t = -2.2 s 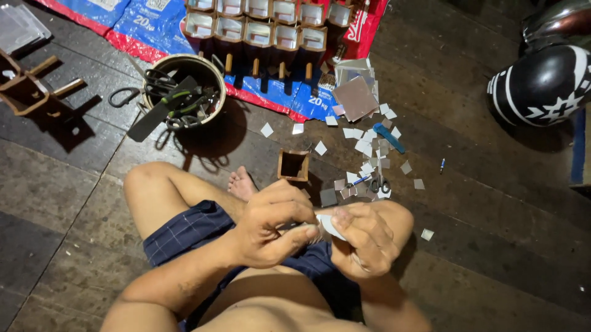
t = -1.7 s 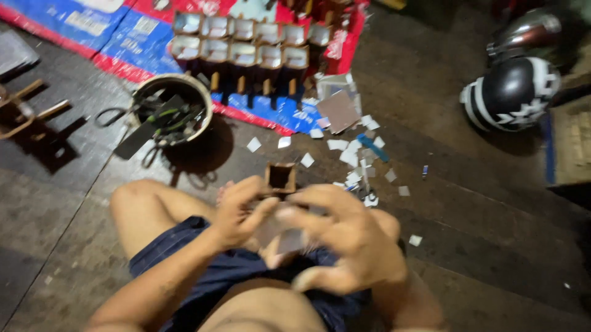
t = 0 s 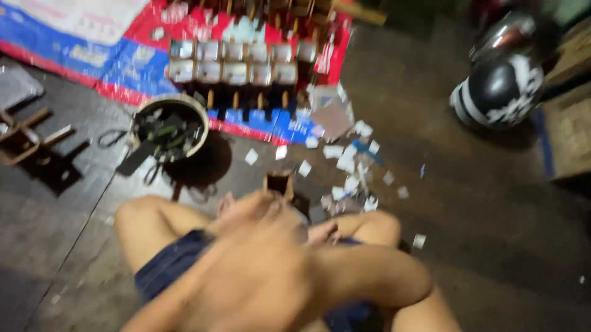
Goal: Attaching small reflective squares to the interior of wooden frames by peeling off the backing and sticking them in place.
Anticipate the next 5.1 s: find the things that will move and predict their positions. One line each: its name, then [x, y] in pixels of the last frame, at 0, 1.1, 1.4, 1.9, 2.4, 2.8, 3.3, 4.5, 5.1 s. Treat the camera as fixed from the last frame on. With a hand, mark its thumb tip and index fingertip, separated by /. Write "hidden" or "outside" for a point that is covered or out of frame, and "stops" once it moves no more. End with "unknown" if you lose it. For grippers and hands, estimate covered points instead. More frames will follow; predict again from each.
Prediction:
silver reflective sheet with folded flaps: [291, 221] [302, 236] [300, 238] [300, 236] [300, 228] [302, 231] [300, 233] [299, 217] [296, 228]
left hand: [287, 224]/[290, 218] [292, 242]/[299, 236] [290, 245]/[295, 244] [289, 247]/[291, 247] [291, 234]/[286, 229] [289, 240]/[272, 236] [290, 222]/[299, 225] [291, 210]/[296, 203] [292, 213]/[288, 224]
right hand: [209, 246]/[214, 222] [309, 235]/[307, 231] [311, 239]/[307, 233] [304, 239]/[308, 232] [306, 223]/[309, 226] [307, 223]/[308, 229] [302, 233]/[307, 230] [312, 215]/[307, 219] [289, 231]/[301, 220]

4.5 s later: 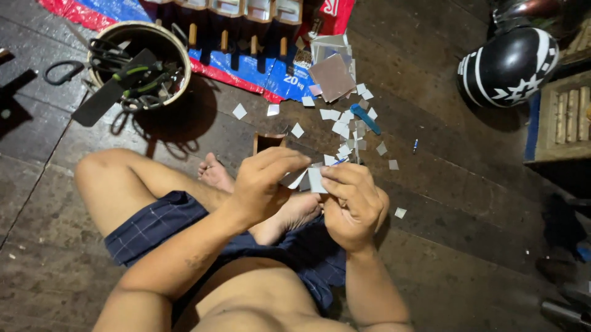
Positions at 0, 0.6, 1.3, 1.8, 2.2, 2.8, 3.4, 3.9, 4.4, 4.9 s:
silver reflective sheet with folded flaps: [309, 180] [309, 197] [308, 201] [309, 200] [300, 194] [309, 198] [315, 200] [309, 197] [304, 192] [304, 195]
left hand: [301, 170]/[308, 163] [306, 178]/[299, 190] [306, 195]/[306, 189] [302, 194]/[304, 188] [286, 191]/[295, 184] [299, 183]/[296, 195] [309, 182]/[305, 195] [296, 182]/[297, 190] stops
right hand: [324, 178]/[319, 184] [302, 199]/[319, 189] [313, 199]/[318, 193] [314, 203]/[326, 187] [311, 198]/[311, 175] [319, 194]/[325, 172] [325, 201]/[324, 194] [325, 194]/[322, 190] [320, 189]/[323, 175] [318, 194]/[321, 185]

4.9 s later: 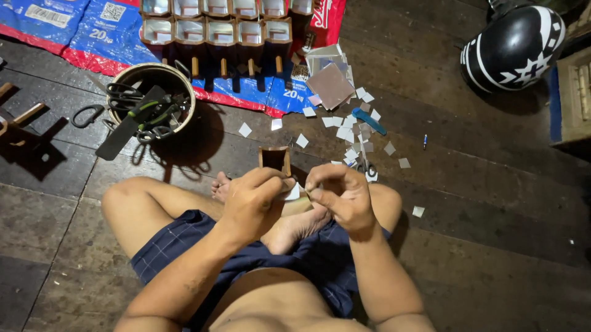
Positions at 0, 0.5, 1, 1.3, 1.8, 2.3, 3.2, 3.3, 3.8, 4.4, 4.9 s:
silver reflective sheet with folded flaps: [296, 196] [295, 195] [294, 184] [299, 193] [305, 214] [301, 208] [309, 209] [306, 206] [300, 204] [296, 207] [293, 205]
left hand: [287, 187]/[286, 193] [285, 184]/[286, 191] [283, 176]/[288, 171] [291, 194]/[295, 183] [291, 221]/[298, 215] [282, 216]/[286, 208] [297, 220]/[301, 216] [295, 219]/[299, 212] [295, 219]/[294, 215] [291, 219]/[283, 215] [289, 191]/[282, 183]
right hand: [310, 194]/[311, 185] [310, 199]/[319, 185] [304, 190]/[310, 171] [307, 183]/[308, 184] [314, 228]/[312, 211] [316, 203]/[313, 197] [314, 215]/[319, 200] [316, 210]/[316, 199] [306, 214]/[310, 198] [304, 202]/[307, 199] [304, 189]/[315, 197]

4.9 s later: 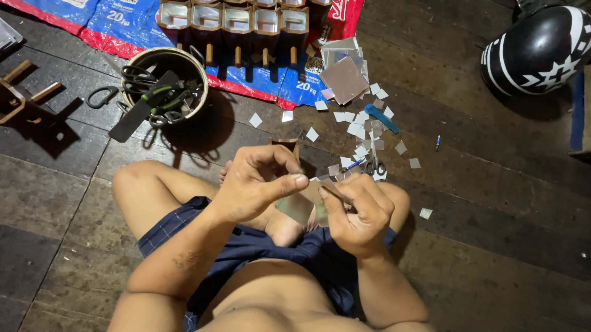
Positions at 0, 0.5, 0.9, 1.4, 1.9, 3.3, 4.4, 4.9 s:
silver reflective sheet with folded flaps: [306, 201] [309, 200] [315, 197] [311, 199] [303, 194] [305, 199] [312, 188] [303, 179]
left hand: [303, 186]/[296, 178] [307, 198]/[284, 171] [297, 186]/[311, 189] [307, 189]/[305, 197] [289, 181]/[307, 173] [296, 182]/[304, 190] [306, 174]/[304, 181] [299, 181]/[303, 170]
right hand: [319, 186]/[329, 194] [320, 184]/[329, 195] [317, 195]/[321, 192] [314, 190]/[318, 201] [312, 190]/[313, 201] [315, 201]/[317, 186] [333, 183]/[338, 148] [316, 176]/[319, 177]

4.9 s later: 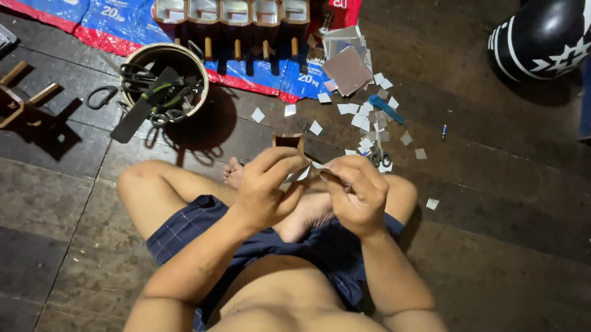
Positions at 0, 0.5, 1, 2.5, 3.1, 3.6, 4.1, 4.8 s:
silver reflective sheet with folded flaps: [309, 173] [315, 193] [319, 206] [318, 194] [313, 164] [312, 165] [305, 162] [312, 159]
left hand: [306, 176]/[310, 164] [303, 199]/[309, 190] [305, 217]/[309, 212] [313, 193]/[301, 194] [301, 149]/[312, 147] [302, 155]/[300, 161] [298, 155]/[296, 161] [303, 151]/[301, 159]
right hand: [322, 170]/[326, 171] [316, 198]/[325, 192] [323, 215]/[329, 207] [323, 181]/[328, 192] [310, 162]/[314, 137] [308, 167]/[314, 153] [310, 158]/[308, 149] [318, 159]/[318, 146]

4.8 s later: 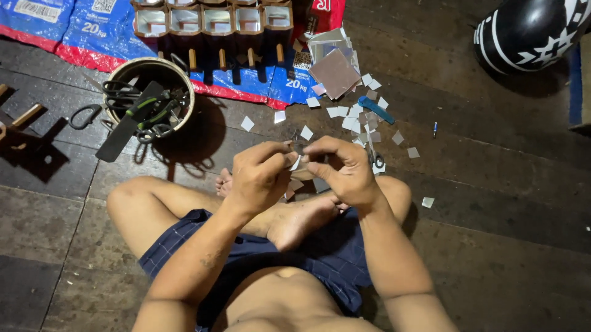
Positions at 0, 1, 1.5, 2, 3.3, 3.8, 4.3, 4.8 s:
silver reflective sheet with folded flaps: [299, 166] [304, 167] [296, 166] [302, 171] [306, 183] [294, 192] [293, 175] [293, 161]
left hand: [290, 158]/[288, 166] [291, 156]/[291, 166] [283, 155]/[281, 162] [289, 174]/[292, 168] [303, 192]/[297, 193] [287, 177]/[272, 166] [287, 172]/[279, 150] [281, 168]/[281, 172]
right hand: [305, 165]/[305, 152] [317, 168]/[320, 143] [339, 149]/[339, 136] [303, 178]/[312, 171] [313, 175]/[314, 180] [299, 180]/[310, 189] [309, 172]/[306, 167] [312, 159]/[312, 156]

